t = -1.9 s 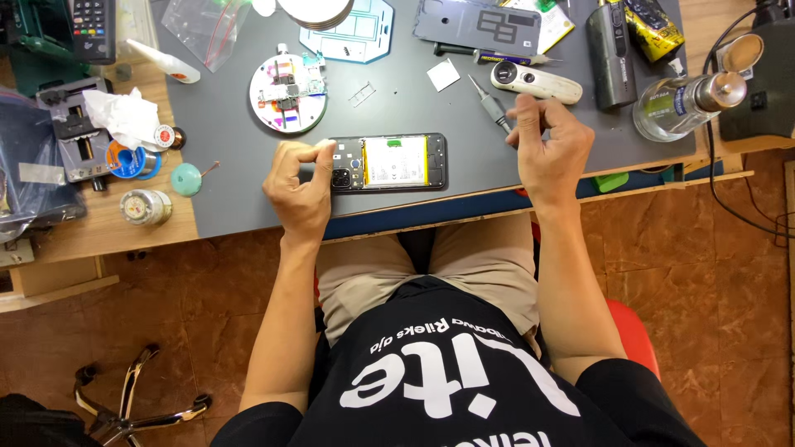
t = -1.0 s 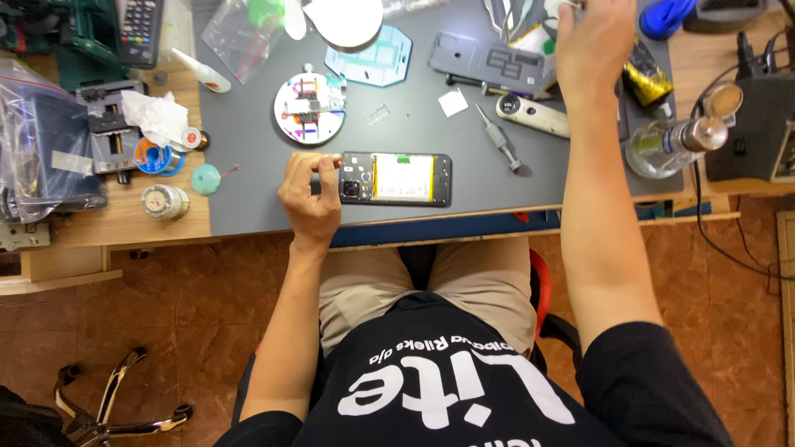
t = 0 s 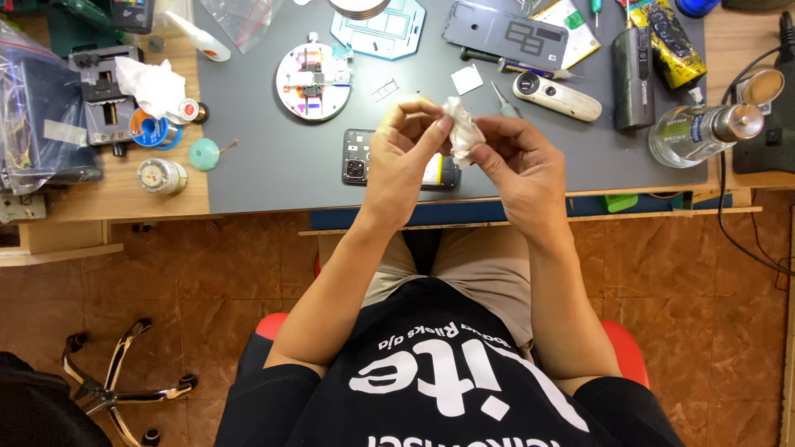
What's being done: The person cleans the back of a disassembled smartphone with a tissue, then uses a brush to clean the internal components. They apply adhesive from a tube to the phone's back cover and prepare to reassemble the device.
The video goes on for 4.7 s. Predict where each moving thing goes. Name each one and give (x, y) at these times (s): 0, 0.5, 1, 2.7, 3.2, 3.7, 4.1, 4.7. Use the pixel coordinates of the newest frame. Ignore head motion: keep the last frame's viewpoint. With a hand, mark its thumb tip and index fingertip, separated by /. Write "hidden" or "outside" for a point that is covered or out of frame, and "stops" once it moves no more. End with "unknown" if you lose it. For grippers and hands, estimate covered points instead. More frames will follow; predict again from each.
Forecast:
black smartphone with exposed battery: (400, 160) (400, 160) (400, 160) (407, 161) (407, 160) (413, 173) (406, 169) (396, 178)
small crumpled white tissue: (462, 130) (516, 144) (791, 128) (720, 102) (597, 150) (513, 143) (482, 139) (419, 188)
left hand: (447, 119)/(444, 108) (501, 146)/(504, 133) (538, 158)/(556, 154) (407, 185)/(405, 130) (414, 161)/(406, 137) (417, 163)/(418, 122) (416, 163)/(400, 105) (405, 163)/(403, 115)
right hand: (470, 149)/(478, 121) (511, 155)/(526, 122) (791, 134)/outside (720, 107)/(716, 97) (599, 146)/(598, 131) (509, 150)/(513, 129) (482, 139)/(478, 126) (443, 185)/(423, 174)

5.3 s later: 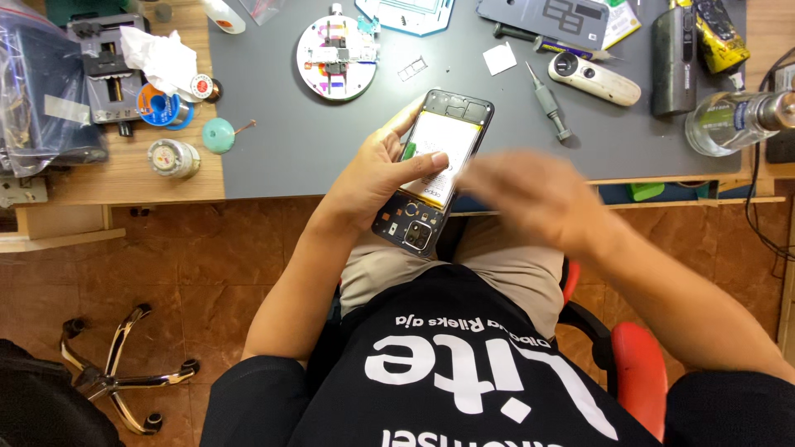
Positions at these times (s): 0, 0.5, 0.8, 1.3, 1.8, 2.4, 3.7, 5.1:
small crumpled white tissue: (460, 181) (448, 175) (440, 181) (487, 91) (496, 95) (426, 123) (452, 96) (455, 109)
left hand: (449, 160)/(442, 98) (440, 156)/(426, 96) (437, 151)/(422, 93) (435, 162)/(426, 94) (396, 119)/(459, 112) (390, 112)/(468, 133) (417, 150)/(464, 135) (413, 132)/(454, 134)
right hand: (491, 178)/(465, 173) (480, 171)/(452, 161) (471, 182)/(441, 173) (508, 92)/(494, 87) (500, 100)/(497, 84) (448, 130)/(431, 116) (465, 102)/(454, 94) (460, 109)/(456, 107)

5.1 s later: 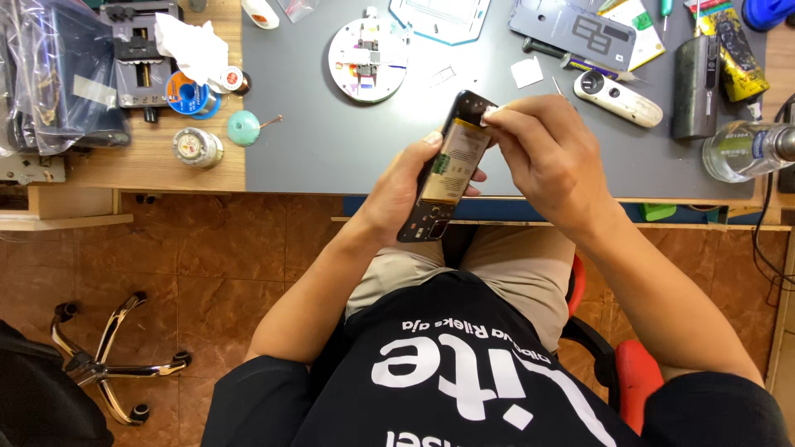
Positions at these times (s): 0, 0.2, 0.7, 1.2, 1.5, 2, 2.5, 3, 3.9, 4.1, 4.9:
black smartphone with exposed battery: (451, 168) (457, 181) (440, 161) (443, 170) (441, 168) (449, 175) (457, 141) (405, 126) (437, 167) (437, 167) (440, 162)
small crumpled white tissue: (489, 115) (471, 104) (475, 130) (417, 183) (415, 182) (484, 79) (526, 102) (490, 154) (481, 147) (492, 123) (492, 112)
left hand: (443, 135)/(483, 140) (446, 142)/(490, 157) (415, 126)/(473, 132) (408, 106)/(485, 138) (403, 106)/(474, 159) (410, 110)/(495, 146) (344, 88)/(445, 110) (419, 112)/(428, 104) (453, 179)/(454, 130) (453, 180)/(453, 127) (458, 182)/(465, 127)
right hand: (495, 116)/(492, 113) (486, 112)/(479, 99) (494, 137)/(480, 122) (443, 181)/(419, 171) (440, 198)/(422, 175) (489, 86)/(483, 82) (529, 93)/(523, 88) (487, 150)/(486, 141) (507, 153)/(483, 147) (510, 150)/(486, 139) (500, 107)/(498, 107)

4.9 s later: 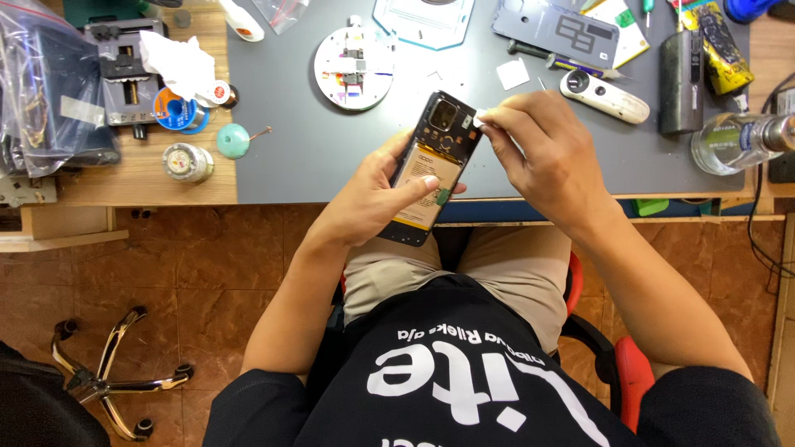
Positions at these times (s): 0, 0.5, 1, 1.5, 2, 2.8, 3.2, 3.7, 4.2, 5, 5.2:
black smartphone with exposed battery: (431, 170) (436, 175) (439, 173) (430, 168) (430, 166) (411, 157) (414, 164) (400, 148) (408, 156) (423, 154) (421, 151)
small crumpled white tissue: (481, 119) (468, 143) (469, 160) (480, 128) (493, 153) (490, 152) (427, 154) (463, 126) (487, 154) stops
left hand: (450, 190)/(455, 135) (454, 186)/(461, 141) (453, 187)/(457, 137) (442, 181)/(447, 135) (437, 172)/(445, 131) (418, 163)/(437, 133) (421, 168)/(411, 113) (406, 150)/(385, 91) (423, 149)/(417, 112) (426, 156)/(430, 137) (424, 149)/(429, 141)
right hand: (488, 114)/(486, 115) (477, 141)/(475, 140) (486, 161)/(475, 155) (494, 130)/(493, 128) (489, 135)/(497, 100) (488, 141)/(491, 126) (460, 140)/(445, 131) (481, 124)/(482, 121) (426, 208)/(422, 155) (470, 158)/(465, 152) (448, 166)/(445, 157)

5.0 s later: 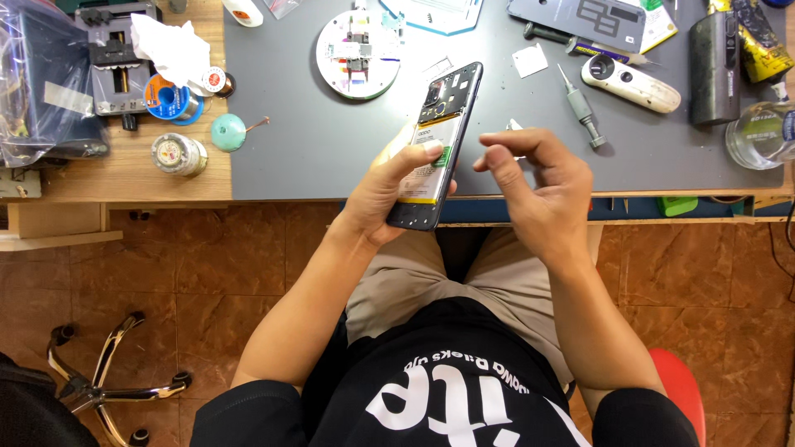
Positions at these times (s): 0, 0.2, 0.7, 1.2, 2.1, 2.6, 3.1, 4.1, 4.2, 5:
black smartphone with exposed battery: (435, 147) (433, 143) (382, 115) (381, 115) (411, 117) (396, 109) (397, 112) (400, 114) (400, 113) (407, 113)
small crumpled white tissue: (515, 128) (515, 128) (516, 141) (521, 102) (521, 102) (508, 92) (497, 154) (532, 135) (541, 105) (484, 194)
blue-lined desk drawer: (503, 211) (503, 211) (503, 211) (503, 211) (560, 238) (553, 240) stops
left hand: (438, 148)/(442, 128) (436, 141)/(441, 133) (390, 111)/(387, 85) (388, 111)/(383, 73) (426, 122)/(413, 72) (411, 119)/(383, 68) (413, 121)/(376, 65) (418, 124)/(389, 65) (419, 124)/(392, 66) (423, 133)/(379, 65)
right hand: (488, 148)/(484, 142) (464, 157)/(461, 146) (512, 148)/(519, 122) (511, 167)/(510, 163) (490, 272)/(499, 276) (506, 98)/(513, 77) (515, 155)/(500, 151) (535, 145)/(534, 137) (542, 118)/(540, 105) (491, 199)/(484, 195)

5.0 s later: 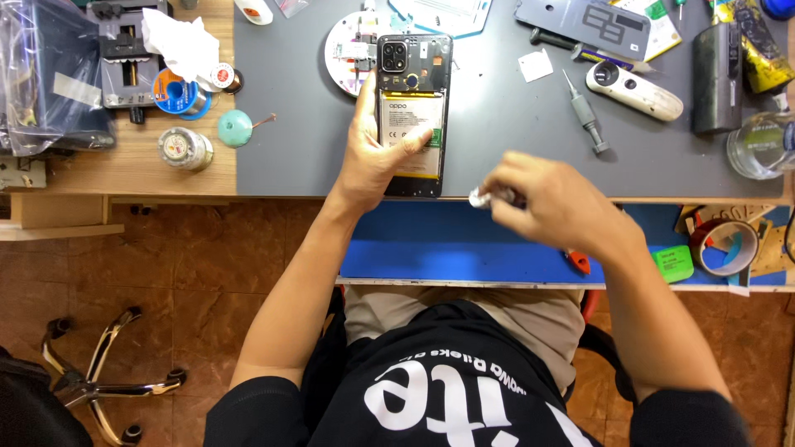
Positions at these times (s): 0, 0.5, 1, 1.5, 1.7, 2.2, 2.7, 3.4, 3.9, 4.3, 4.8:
black smartphone with exposed battery: (412, 115) (466, 155) (475, 178) (473, 179) (474, 180) (472, 184) (473, 186) (444, 107) (420, 111) (423, 122) (440, 154)
small crumpled white tissue: (487, 197) (488, 225) (488, 225) (488, 225) (488, 225) (488, 225) (488, 225) (488, 225) (465, 221) (464, 225) (531, 162)
left hand: (428, 135)/(386, 67) (475, 174)/(462, 114) (485, 195)/(482, 125) (487, 197)/(487, 130) (487, 198)/(487, 130) (486, 199)/(488, 131) (486, 200)/(491, 130) (352, 95)/(410, 85) (422, 123)/(424, 82) (431, 129)/(433, 99) (448, 162)/(447, 127)
right hand: (493, 203)/(486, 199) (528, 138)/(543, 152) (528, 98)/(523, 122) (508, 115)/(515, 127) (520, 96)/(515, 115) (492, 110)/(503, 127) (485, 122)/(501, 124) (532, 130)/(522, 139) (459, 228)/(468, 200) (460, 232)/(462, 227) (520, 166)/(522, 147)

